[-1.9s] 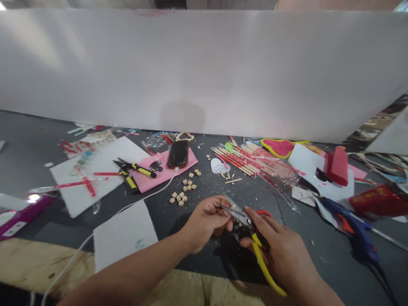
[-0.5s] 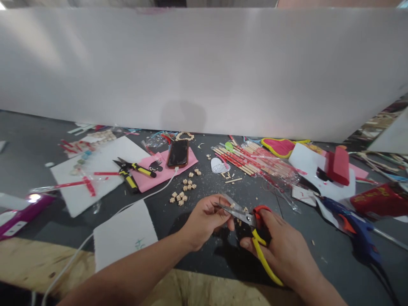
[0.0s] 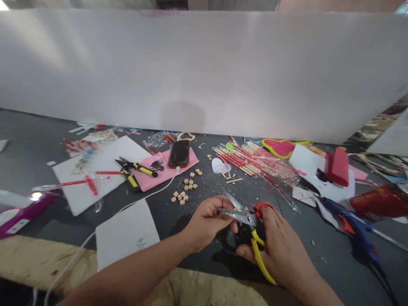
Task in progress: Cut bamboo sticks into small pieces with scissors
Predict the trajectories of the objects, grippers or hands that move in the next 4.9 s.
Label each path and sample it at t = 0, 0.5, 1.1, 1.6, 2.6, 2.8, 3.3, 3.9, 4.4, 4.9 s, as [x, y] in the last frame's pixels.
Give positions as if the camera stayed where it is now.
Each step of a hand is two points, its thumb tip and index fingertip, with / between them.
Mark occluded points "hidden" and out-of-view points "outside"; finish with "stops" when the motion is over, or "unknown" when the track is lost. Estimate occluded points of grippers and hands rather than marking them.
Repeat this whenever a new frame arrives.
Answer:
right hand: [241, 244]/[254, 215] [249, 230]/[254, 221] [259, 235]/[256, 227] [257, 232]/[256, 224] [258, 234]/[255, 223] [262, 233]/[256, 224] [256, 231]/[258, 224] [242, 238]/[254, 219] [261, 234]/[256, 226] [254, 228]/[256, 222]

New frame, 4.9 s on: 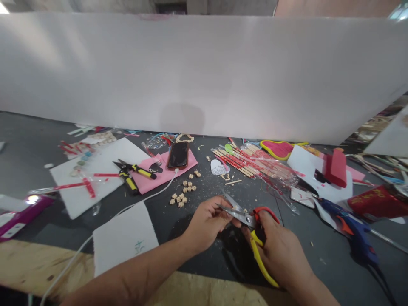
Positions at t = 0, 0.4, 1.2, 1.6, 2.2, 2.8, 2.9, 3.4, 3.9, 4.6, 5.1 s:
left hand: [237, 211]/[232, 214] [237, 217]/[230, 220] [238, 214]/[234, 218] [236, 214]/[233, 215] [239, 219]/[232, 220] [237, 213]/[234, 219] [237, 217]/[233, 222] [240, 225]/[236, 226] [239, 215]/[234, 216] [238, 228]/[233, 226] [238, 214]/[232, 217]
right hand: [253, 230]/[255, 224] [245, 239]/[252, 218] [262, 234]/[255, 223] [246, 234]/[255, 222] [261, 235]/[255, 223] [255, 233]/[255, 227] [251, 233]/[255, 225] [255, 235]/[253, 223] [259, 234]/[254, 226] [248, 235]/[254, 227] [259, 236]/[253, 226]

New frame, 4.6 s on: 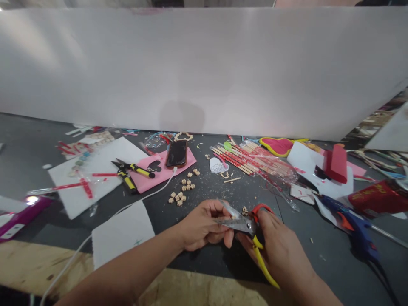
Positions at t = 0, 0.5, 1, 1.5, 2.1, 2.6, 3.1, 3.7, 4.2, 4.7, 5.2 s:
short bamboo stick: [229, 224] [230, 218] [230, 216] [230, 221] [232, 219] [231, 218] [229, 226] [230, 219] [231, 215] [231, 212] [233, 210]
left hand: [236, 225]/[231, 224] [236, 212]/[230, 215] [236, 217]/[231, 214] [234, 222]/[229, 220] [235, 218]/[233, 218] [234, 215]/[230, 215] [231, 224]/[231, 230] [236, 216]/[228, 217] [235, 209]/[231, 214] [233, 211]/[232, 219] [234, 209]/[233, 218]
right hand: [247, 232]/[253, 224] [259, 233]/[253, 223] [250, 230]/[255, 222] [243, 233]/[255, 224] [257, 230]/[254, 222] [253, 230]/[255, 222] [243, 236]/[250, 223] [255, 233]/[253, 221] [259, 229]/[256, 226] [261, 241]/[251, 223] [262, 243]/[252, 226]

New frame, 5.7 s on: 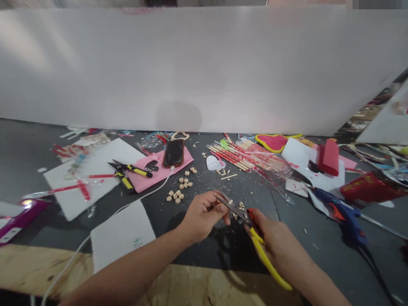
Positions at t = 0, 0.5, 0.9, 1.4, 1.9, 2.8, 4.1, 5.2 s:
scissors with red and yellow handles: [252, 228] [252, 218] [277, 203] [278, 205] [269, 204] [275, 199] stops
short bamboo stick: [229, 204] [222, 195] [217, 189] [219, 192] [219, 194] [220, 198] hidden [226, 208]
left hand: [230, 203]/[228, 212] [222, 195]/[219, 201] [218, 190]/[217, 198] [222, 193]/[220, 199] [220, 195]/[220, 201] [240, 221]/[228, 202] [234, 215]/[236, 218] [235, 216]/[237, 214]
right hand: [253, 233]/[246, 222] [247, 224]/[253, 215] [271, 208]/[279, 207] [277, 211]/[286, 211] [265, 209]/[260, 183] [239, 217]/[226, 210] [241, 216]/[240, 223] [239, 212]/[239, 222]

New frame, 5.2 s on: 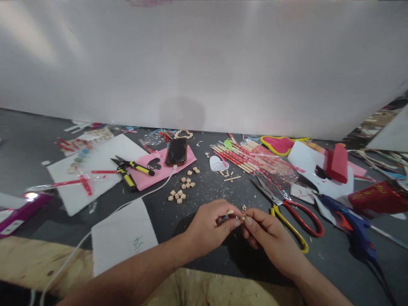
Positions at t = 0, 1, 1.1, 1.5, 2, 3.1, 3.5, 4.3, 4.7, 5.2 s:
scissors with red and yellow handles: [280, 206] [278, 206] [280, 206] [282, 200] [249, 217] [248, 216] [248, 217] [245, 220] [262, 208] [266, 202]
short bamboo stick: [229, 212] [215, 201] [215, 201] [214, 198] [206, 191] [205, 192] [205, 192] [205, 192] [209, 193] [219, 201]
tiny bamboo piece: [243, 218] [232, 211] [233, 210] [231, 206] [222, 198] [221, 204] [221, 205] [222, 202] [227, 202] hidden
left hand: [239, 221]/[240, 219] [232, 206]/[231, 205] [232, 206]/[231, 204] [229, 203]/[227, 202] [223, 197]/[220, 195] [226, 203]/[216, 196] [224, 203]/[216, 195] [226, 201]/[216, 194] [228, 202]/[220, 197] [229, 212]/[229, 207]
right hand: [243, 218]/[242, 228] [280, 214]/[286, 203] [280, 214]/[285, 201] [280, 205]/[284, 193] [251, 230]/[246, 200] [252, 229]/[245, 203] [251, 231]/[244, 205] [245, 229]/[242, 204] [255, 211]/[257, 193] [253, 215]/[264, 186]

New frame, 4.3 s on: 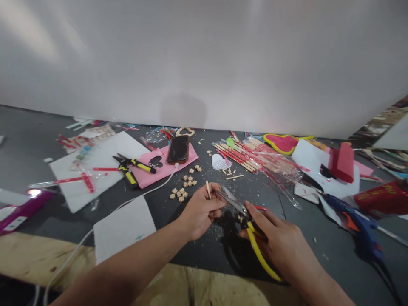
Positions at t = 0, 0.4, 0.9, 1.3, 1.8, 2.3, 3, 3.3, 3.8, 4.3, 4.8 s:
scissors with red and yellow handles: [250, 220] [267, 208] [271, 202] [268, 199] [273, 193] [275, 197] [272, 198] [269, 201] [267, 201] stops
short bamboo stick: [208, 190] [212, 192] [222, 200] [225, 188] hidden hidden hidden hidden hidden hidden hidden
left hand: [230, 200]/[220, 193] [232, 201]/[224, 196] [233, 212]/[232, 206] [223, 189]/[230, 190] [232, 210]/[232, 213] [233, 211]/[236, 213] [231, 210]/[235, 213] [230, 210]/[236, 212] [229, 207]/[235, 208] stops
right hand: [249, 229]/[246, 203] [260, 210]/[261, 193] [258, 215]/[269, 185] [267, 206]/[270, 185] [271, 203]/[274, 184] [265, 204]/[274, 184] [264, 206]/[269, 186] [263, 209]/[267, 189] [262, 210]/[264, 189] stops

